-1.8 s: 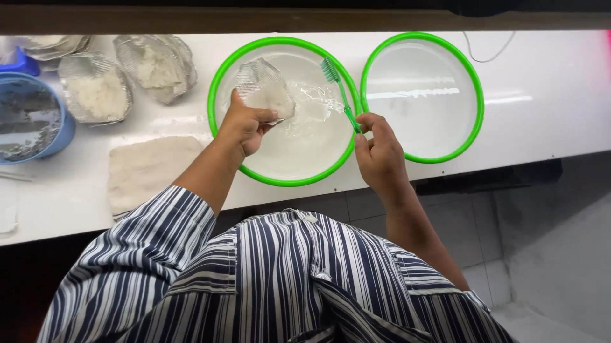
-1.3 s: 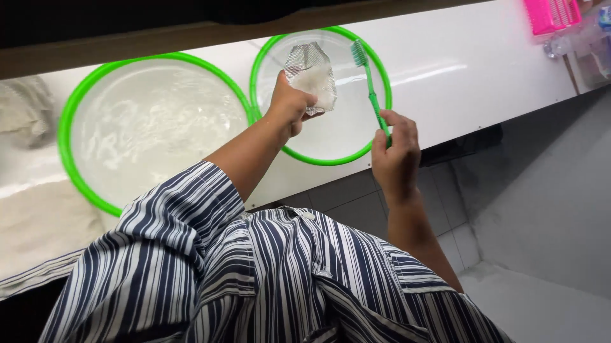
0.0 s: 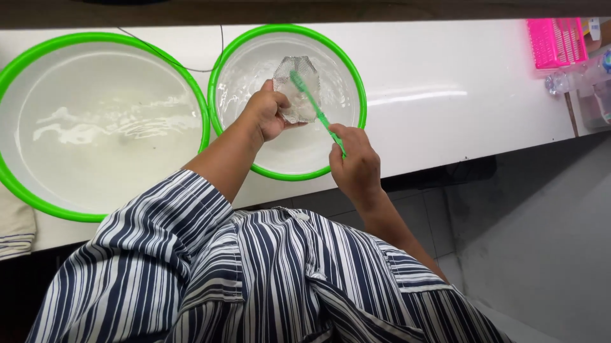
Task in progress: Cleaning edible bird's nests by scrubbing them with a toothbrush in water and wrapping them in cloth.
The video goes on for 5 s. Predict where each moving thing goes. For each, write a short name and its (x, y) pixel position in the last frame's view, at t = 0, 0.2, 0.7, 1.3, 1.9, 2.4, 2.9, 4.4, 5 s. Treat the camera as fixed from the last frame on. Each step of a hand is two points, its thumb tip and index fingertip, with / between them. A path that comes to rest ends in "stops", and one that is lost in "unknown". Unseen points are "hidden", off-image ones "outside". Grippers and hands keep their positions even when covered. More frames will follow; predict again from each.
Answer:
green toothbrush: (321, 115) (320, 123) (318, 128) (327, 111) (390, 100) (366, 147) stops
wire mesh strainer: (296, 90) (293, 86) (290, 85) (293, 88) (290, 84) (295, 115) (296, 103) (273, 111) (289, 91)
white bird's nest: (298, 98) (296, 95) (293, 94) (295, 96) (294, 91) (289, 121) (278, 106) (275, 114) (292, 97)
left hand: (289, 106)/(271, 82) (281, 95)/(281, 77) (279, 97)/(277, 76) (279, 98)/(274, 81) (275, 86)/(273, 78) (263, 66)/(290, 91) (258, 53)/(277, 79) (271, 114)/(269, 84) (289, 93)/(269, 80)
right hand: (340, 145)/(330, 126) (340, 151)/(330, 133) (336, 154)/(327, 136) (344, 138)/(336, 121) (388, 138)/(393, 120) (281, 180)/(292, 116) (280, 139)/(262, 120) (294, 95)/(284, 77) (381, 122)/(383, 123)

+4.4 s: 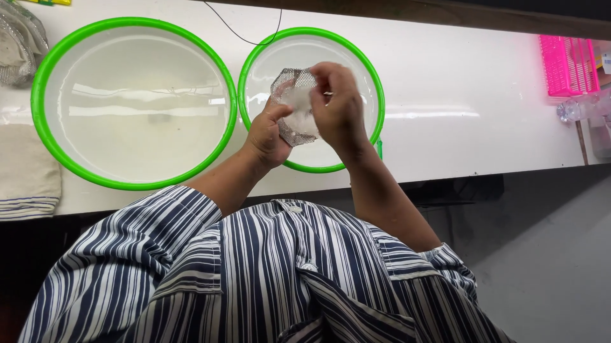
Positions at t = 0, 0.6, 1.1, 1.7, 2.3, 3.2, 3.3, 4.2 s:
green toothbrush: (380, 146) (380, 146) (405, 106) (358, 112) (363, 111) (361, 113) (369, 98) (364, 112)
wire mesh strainer: (296, 106) (309, 92) (312, 94) (310, 94) (312, 96) stops
white bird's nest: (298, 109) (312, 98) (312, 99) (309, 100) (313, 100) stops
left hand: (294, 107)/(295, 81) (310, 93)/(292, 80) (315, 102)/(302, 89) (308, 100)/(291, 81) (308, 104)/(298, 87) (315, 111)/(306, 93) stops
right hand: (318, 91)/(313, 72) (395, 129)/(396, 131) (412, 122)/(409, 108) (367, 122)/(351, 111) (367, 118)/(354, 108) (366, 119)/(352, 111) (376, 109)/(365, 96) (368, 118)/(354, 110)

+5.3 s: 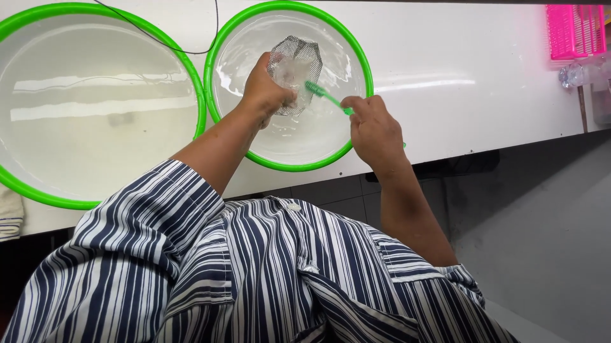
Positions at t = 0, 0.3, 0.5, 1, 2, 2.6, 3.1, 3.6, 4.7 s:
green toothbrush: (349, 111) (349, 110) (344, 115) (341, 105) (325, 103) (331, 96) stops
wire mesh strainer: (294, 74) (294, 74) (291, 68) (296, 58) (301, 73) (302, 73) (302, 68) (305, 72) (293, 67)
white bird's nest: (294, 78) (294, 77) (293, 72) (294, 63) (298, 78) (299, 80) (299, 77) (302, 79) (291, 72)
left hand: (291, 98)/(273, 54) (292, 97)/(267, 52) (293, 89)/(266, 57) (292, 93)/(272, 49) (282, 85)/(284, 61) (282, 88)/(286, 63) (283, 88)/(285, 57) (283, 92)/(288, 59) (283, 86)/(277, 59)
right hand: (361, 117)/(345, 107) (361, 117)/(346, 106) (356, 120)/(340, 111) (352, 113)/(338, 100) (336, 111)/(321, 97) (340, 104)/(327, 87) (345, 109)/(328, 92) (346, 101)/(329, 88) (350, 107)/(328, 89)

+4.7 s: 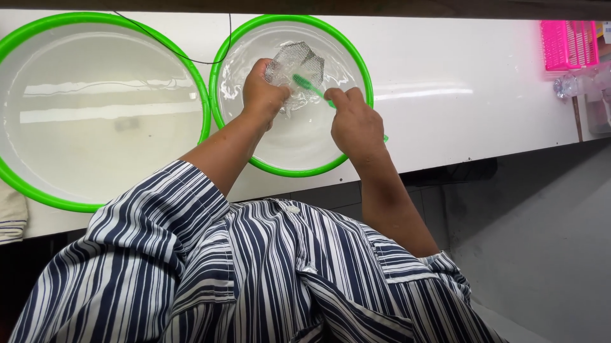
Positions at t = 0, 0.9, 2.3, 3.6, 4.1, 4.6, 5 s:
green toothbrush: (334, 105) (341, 100) (326, 112) (322, 106) (337, 91) (337, 98) (326, 109)
left hand: (285, 94)/(280, 68) (286, 94)/(280, 66) (283, 99)/(283, 59) (277, 97)/(275, 60) (278, 96)/(272, 57) stops
right hand: (350, 115)/(329, 97) (352, 108)/(337, 95) (338, 121)/(322, 105) (332, 119)/(323, 100) (349, 112)/(340, 89) (348, 114)/(337, 92) (339, 121)/(323, 102)

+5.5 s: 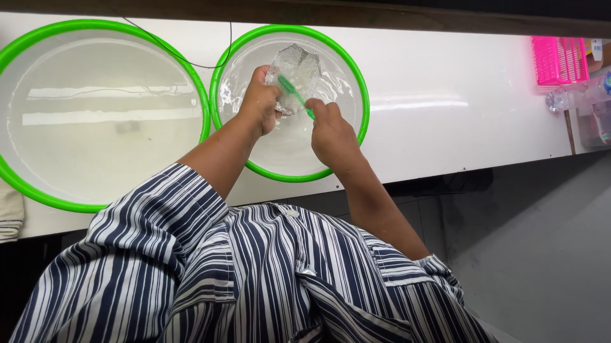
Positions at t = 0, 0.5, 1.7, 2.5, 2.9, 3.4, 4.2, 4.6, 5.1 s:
green toothbrush: (310, 112) (328, 100) hidden (376, 166) stops
wire mesh strainer: (294, 79) (292, 83) (244, 123) outside outside outside outside stops
white bird's nest: (293, 84) (292, 88) (244, 125) outside outside outside outside outside hidden
cream cloth with dark stripes: (10, 212) (10, 212) (10, 212) (10, 212) (10, 212) (10, 212) outside outside outside
left hand: (278, 95)/(277, 67) (276, 92)/(273, 70) (228, 87)/(233, 101) (15, 205)/(2, 179) outside outside outside outside outside
right hand: (321, 123)/(308, 105) (335, 107)/(326, 89) (291, 91)/(240, 100) outside outside outside/(8, 182) (31, 172)/(52, 166) outside (20, 184)/(18, 181)

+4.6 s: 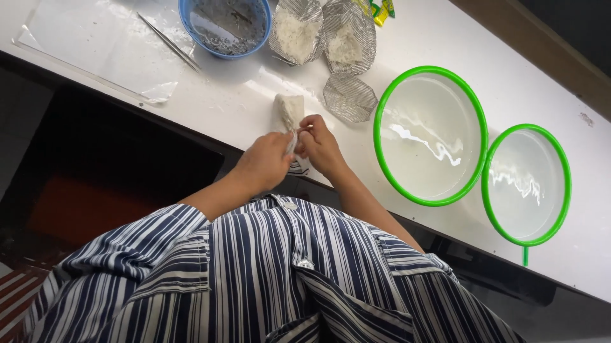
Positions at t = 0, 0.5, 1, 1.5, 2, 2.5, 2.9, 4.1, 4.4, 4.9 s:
white bird's nest: (290, 118) hidden hidden hidden hidden hidden hidden hidden (293, 134) (310, 136)
cream cloth with dark stripes: (292, 131) (293, 133) (382, 113) (467, 144) (445, 144) (455, 154) (462, 126) (276, 131) (290, 134) (309, 133)
left hand: (292, 154)/(291, 138) (285, 144)/(279, 134) (383, 126)/(388, 118) (467, 168)/(454, 166) (461, 146)/(457, 147) (480, 148)/(475, 143) (469, 142)/(464, 132) (264, 135)/(251, 114) (266, 137)/(252, 121) (315, 133)/(313, 127)
right hand: (305, 134)/(300, 127) (301, 137)/(298, 133) (379, 106)/(414, 70) (463, 113)/(476, 101) (447, 92)/(448, 92) (445, 104)/(445, 102) (459, 98)/(464, 91) (296, 151)/(297, 131) (330, 157)/(338, 137) (339, 121)/(330, 109)

